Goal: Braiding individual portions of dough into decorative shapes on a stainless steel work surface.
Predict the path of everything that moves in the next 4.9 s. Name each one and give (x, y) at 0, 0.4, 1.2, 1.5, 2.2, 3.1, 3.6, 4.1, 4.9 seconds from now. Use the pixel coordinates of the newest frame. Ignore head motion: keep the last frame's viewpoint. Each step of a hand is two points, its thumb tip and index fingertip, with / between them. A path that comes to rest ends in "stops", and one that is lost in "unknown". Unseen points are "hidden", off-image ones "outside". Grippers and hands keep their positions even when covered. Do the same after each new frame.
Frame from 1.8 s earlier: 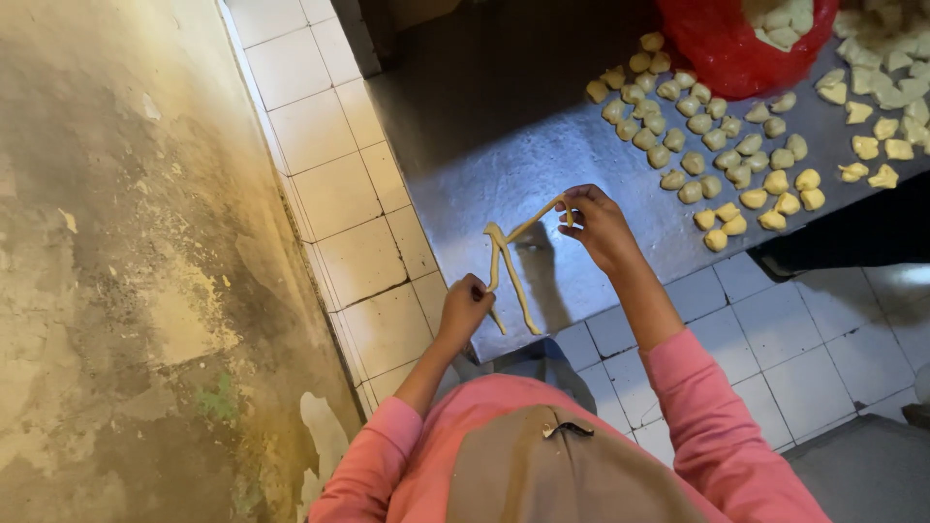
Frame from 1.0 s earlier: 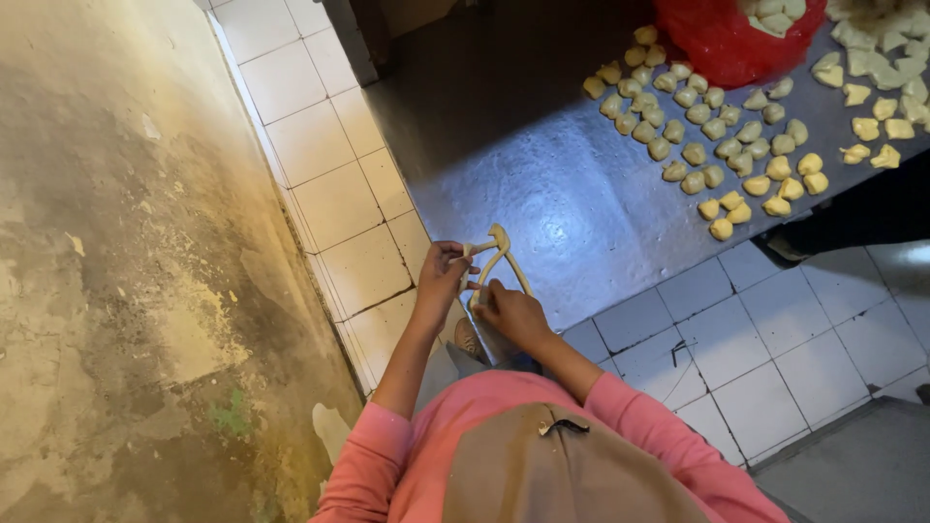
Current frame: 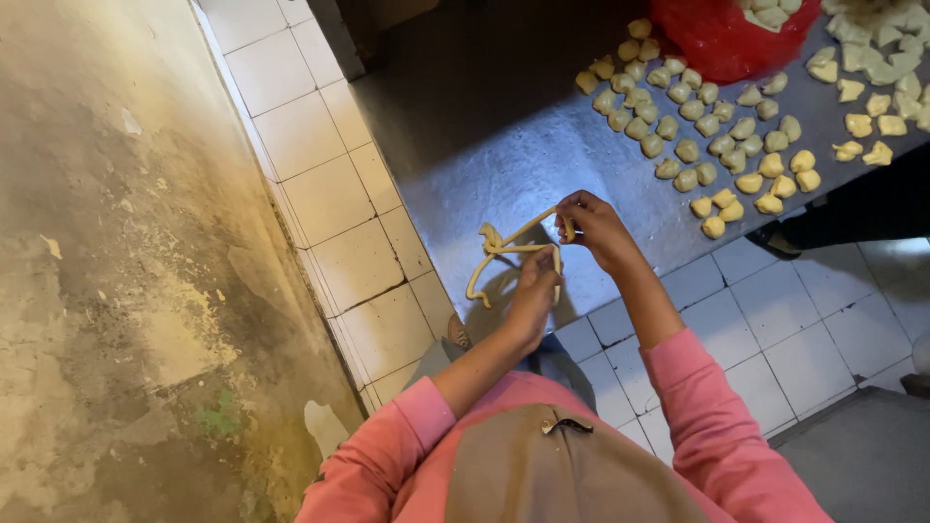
three-strand dough braid: (498, 247) (505, 245) (507, 242) (508, 247) (508, 247) (514, 245) (510, 247) (518, 251) (508, 251)
left hand: (561, 280)/(550, 248) (577, 257)/(571, 245) (496, 286)/(481, 274) (458, 276)/(455, 265) (521, 276)/(527, 260) (548, 312)/(537, 294) (472, 282)/(464, 278) (555, 280)/(548, 269) (482, 309)/(469, 305)
right hand: (560, 209)/(560, 209) (555, 208)/(554, 206) (530, 248)/(527, 244) (505, 282)/(497, 273) (574, 263)/(583, 238) (555, 238)/(550, 233) (498, 317)/(487, 306) (572, 278)/(578, 257) (516, 282)/(512, 275)

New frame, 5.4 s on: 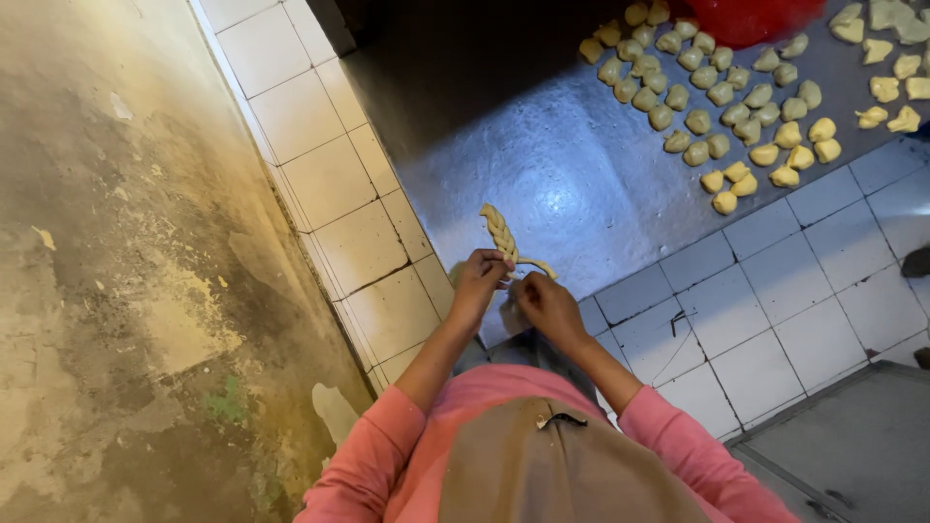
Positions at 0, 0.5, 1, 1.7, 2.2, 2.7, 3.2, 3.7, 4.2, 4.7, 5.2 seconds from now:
left hand: (511, 263)/(502, 256) (575, 298)/(553, 280) (580, 347)/(582, 329) (495, 283)/(494, 279) (556, 299)/(547, 284) (548, 333)/(552, 305) (560, 331)/(555, 307) (538, 331)/(534, 318) (551, 311)/(555, 305) (494, 303)/(487, 297) (498, 291)/(494, 290)
right hand: (521, 299)/(525, 288) (572, 245)/(573, 240) (555, 257)/(555, 253) (511, 327)/(501, 300) (557, 284)/(560, 282) (553, 272)/(553, 268) (550, 272)/(549, 268) (546, 275)/(545, 269) (550, 269)/(550, 264) (505, 308)/(508, 297) (502, 335)/(495, 328)

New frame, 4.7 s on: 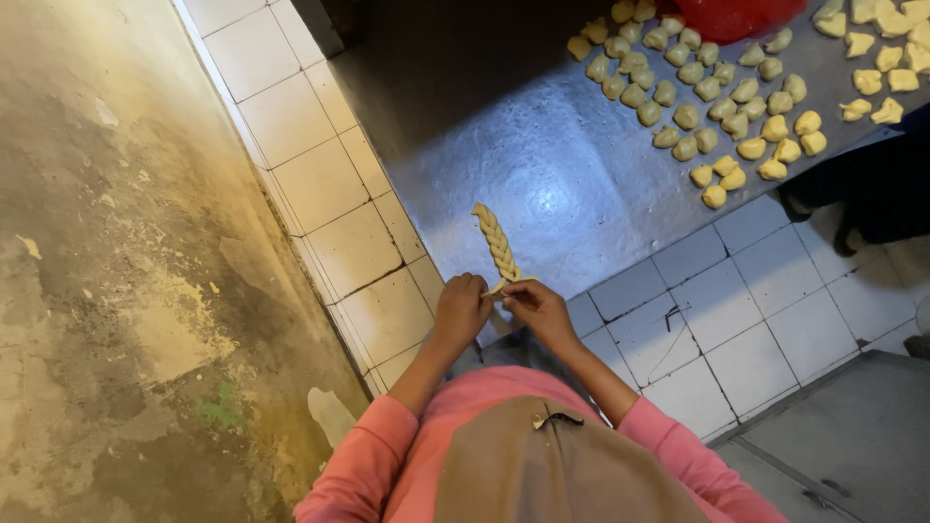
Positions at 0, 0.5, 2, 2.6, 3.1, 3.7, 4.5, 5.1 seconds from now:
left hand: (491, 298)/(484, 292) (496, 286)/(491, 285) (505, 305)/(501, 294) (524, 299)/(517, 294) (535, 343)/(532, 304) (512, 310)/(509, 292) (511, 302)/(516, 297) (517, 309)/(522, 299)
right hand: (502, 303)/(505, 291) (500, 330)/(493, 323) (518, 309)/(525, 305) (539, 287)/(542, 285) (537, 295)/(537, 294) (530, 307)/(529, 303) (532, 324)/(525, 309) (540, 318)/(536, 310)

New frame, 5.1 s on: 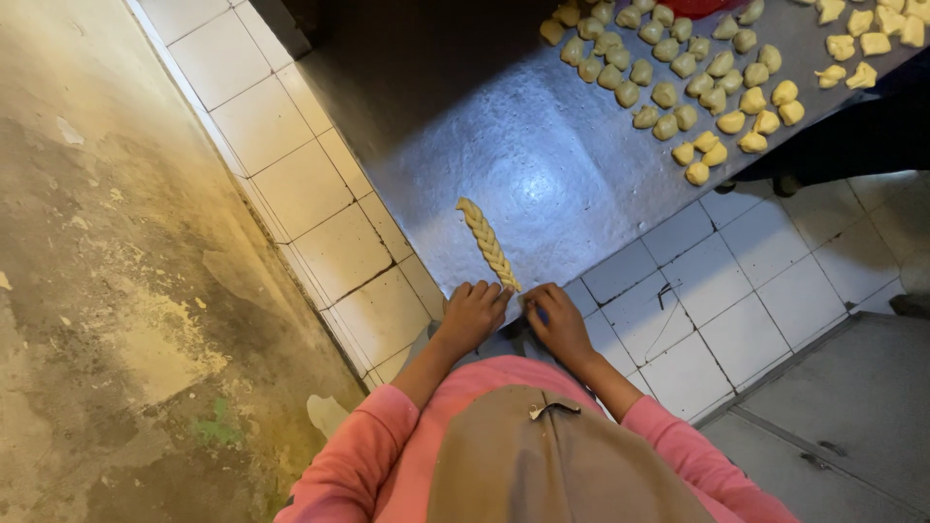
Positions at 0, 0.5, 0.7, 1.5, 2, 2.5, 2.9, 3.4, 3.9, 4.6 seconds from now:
three-strand dough braid: (490, 244) (492, 250) (493, 250) (499, 255) (494, 260) (488, 238) (453, 189) (457, 194) (457, 196) (565, 154)
left hand: (505, 301)/(510, 290) (509, 319)/(516, 305) (488, 279)/(489, 270) (476, 214)/(477, 213) (476, 228)/(482, 224) (463, 200)/(469, 196) (408, 161)/(418, 141) (419, 170)/(426, 157) (430, 175)/(444, 160) (524, 132)/(551, 99)
right hand: (529, 308)/(525, 301) (520, 300)/(522, 299) (513, 305)/(518, 302) (516, 304)/(524, 291) (521, 278)/(511, 274) (502, 253)/(503, 243) (485, 226)/(495, 195) (481, 227)/(486, 198) (478, 213)/(473, 203) (618, 196)/(584, 138)

